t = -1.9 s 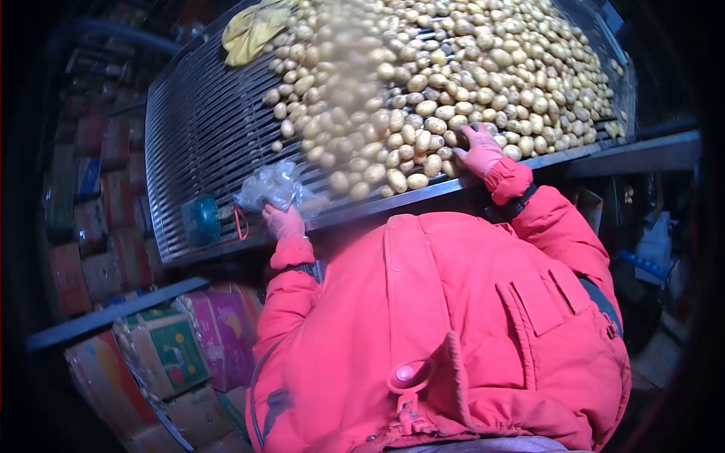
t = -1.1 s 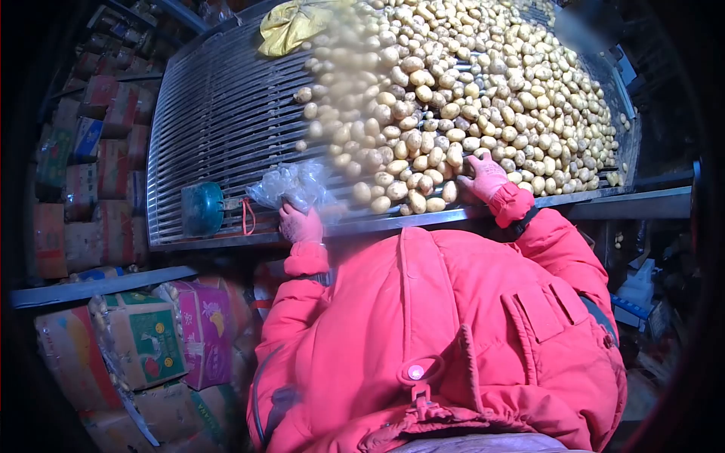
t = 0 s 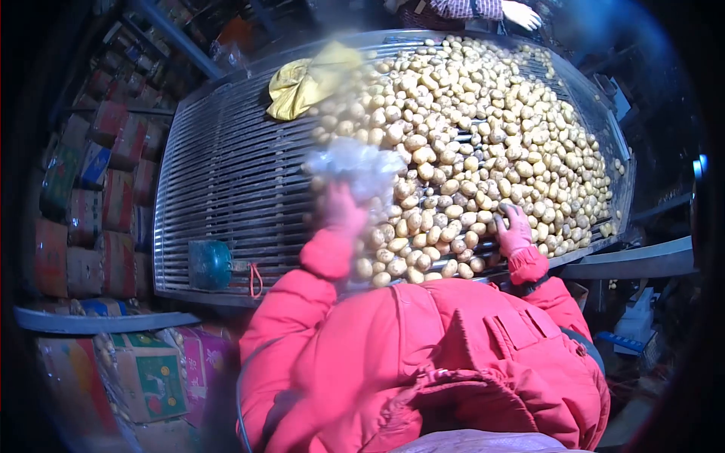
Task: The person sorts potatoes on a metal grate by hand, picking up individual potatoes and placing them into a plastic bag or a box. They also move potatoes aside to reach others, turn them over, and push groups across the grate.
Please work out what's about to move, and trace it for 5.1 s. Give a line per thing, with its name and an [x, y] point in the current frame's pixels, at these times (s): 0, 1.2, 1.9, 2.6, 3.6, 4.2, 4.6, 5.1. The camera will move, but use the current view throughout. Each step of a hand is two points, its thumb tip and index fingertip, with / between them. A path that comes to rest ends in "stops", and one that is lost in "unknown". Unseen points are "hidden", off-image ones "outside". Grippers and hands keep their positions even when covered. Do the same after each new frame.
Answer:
crumpled clear plastic bag: [357, 166] [382, 71] [426, 91] [418, 128] [292, 211] [331, 237] [331, 236] [305, 269]
small yellow potato: hidden hidden hidden hidden [453, 137] [517, 276] hidden hidden
left hand: [361, 200]/[343, 172] [397, 79]/[392, 67] [433, 102]/[436, 93] [424, 137]/[426, 127] [295, 217]/[283, 206] [343, 251]/[332, 231] [343, 246]/[333, 232] [311, 281]/[292, 270]
right hand: [496, 219]/[500, 206] [511, 247]/[515, 238] [512, 246]/[515, 237] [512, 245]/[515, 239] [454, 135]/[454, 129] [525, 264]/[518, 262] [547, 311]/[540, 310] [524, 234]/[528, 232]

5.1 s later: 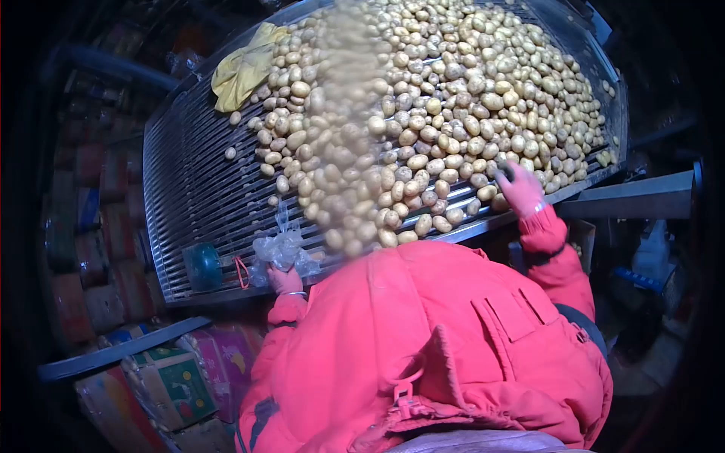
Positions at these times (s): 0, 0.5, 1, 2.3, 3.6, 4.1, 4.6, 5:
crumpled clear plastic bag: [282, 251] [284, 251] [283, 253] [283, 251] [279, 252] [303, 184] [385, 84] [386, 88]
left hand: [290, 262]/[270, 254] [292, 263]/[271, 257] [293, 266]/[272, 259] [291, 263]/[273, 257] [292, 264]/[272, 257] [317, 210]/[301, 193] [286, 258]/[274, 250] [291, 261]/[280, 253]
right hand: [497, 175]/[505, 172] [414, 85]/[420, 75] [381, 121]/[385, 111] [369, 146]/[371, 121] [384, 169]/[387, 158] [328, 207]/[304, 168] [392, 111]/[378, 90] [385, 108]/[377, 94]

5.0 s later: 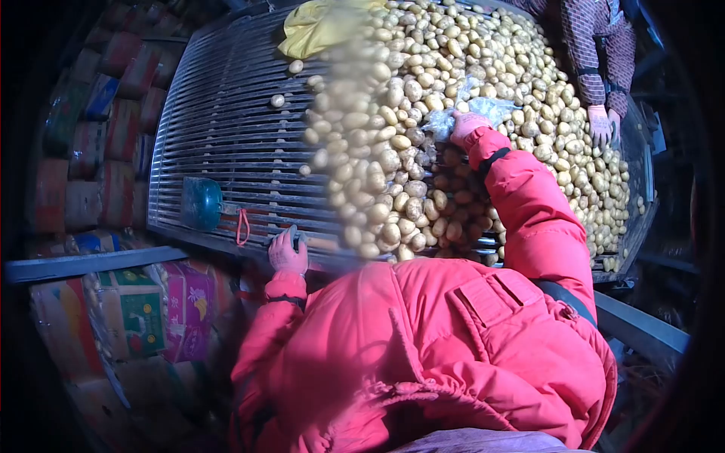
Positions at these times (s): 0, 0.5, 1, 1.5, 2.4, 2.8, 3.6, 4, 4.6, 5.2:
crumpled clear plastic bag: [467, 116] [492, 149] [456, 145] [447, 144] [447, 145] [326, 190] [296, 215] [302, 216] [303, 215] [311, 219]
small blemished potato: hidden hidden hidden hidden hidden hidden hidden [542, 206] [550, 356] hidden
right hand: [458, 134]/[454, 115] [495, 163]/[501, 160] [443, 161]/[447, 153] [446, 160]/[445, 141] [441, 170]/[443, 148] [448, 174]/[451, 163] [470, 146]/[469, 139] [551, 203]/[545, 197] [553, 357]/[557, 357] [538, 247]/[547, 235]

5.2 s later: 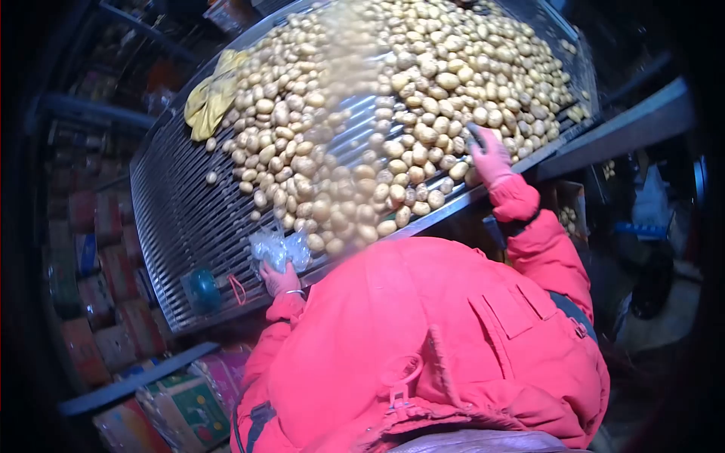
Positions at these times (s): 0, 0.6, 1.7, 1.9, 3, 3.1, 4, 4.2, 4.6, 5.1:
small potato piece: hidden [373, 89] [634, 227] hidden hidden hidden hidden hidden hidden hidden
right hand: [471, 142]/[472, 126] [361, 110]/[365, 110] [629, 232]/[639, 234] [564, 246]/[566, 247] [349, 168]/[348, 138] [357, 190]/[350, 157] [282, 120]/[271, 109] [276, 138]/[274, 130] [317, 112]/[318, 105] [278, 133]/[279, 129]

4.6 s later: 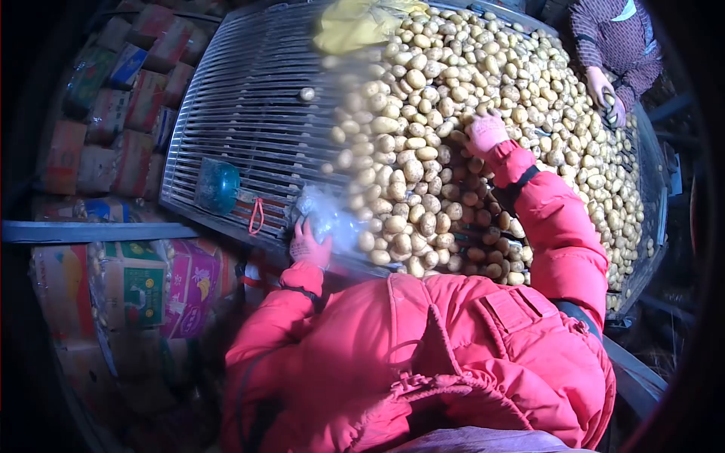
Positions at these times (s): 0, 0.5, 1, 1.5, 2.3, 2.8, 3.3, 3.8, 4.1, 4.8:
handful of small potatoes: hidden hidden hidden hidden hidden hidden hidden [485, 97] [496, 105] [521, 124]
right hand: [466, 139]/[470, 132] [410, 116]/[412, 111] [408, 124]/[415, 121] [403, 123]/[415, 117] [474, 237]/[467, 225] [431, 120]/[421, 114] [458, 94]/[462, 97] [477, 107]/[483, 99] [497, 103]/[495, 96] [520, 124]/[519, 122]

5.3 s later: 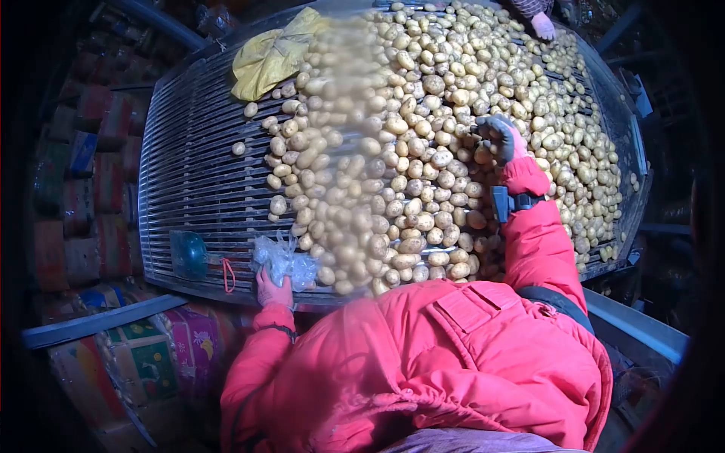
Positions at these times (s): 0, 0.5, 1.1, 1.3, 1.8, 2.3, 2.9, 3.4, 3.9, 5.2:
handful of small potatoes: [484, 138] hidden hidden hidden hidden [455, 195] [525, 264] [520, 289] [526, 303] hidden
right hand: [492, 117]/[485, 114] [437, 119]/[437, 117] [441, 126]/[440, 122] [445, 129]/[445, 123] [449, 156]/[453, 139] [448, 193]/[452, 181] [549, 253]/[536, 240] [548, 280]/[533, 260] [549, 303]/[537, 284] [553, 348]/[550, 349]

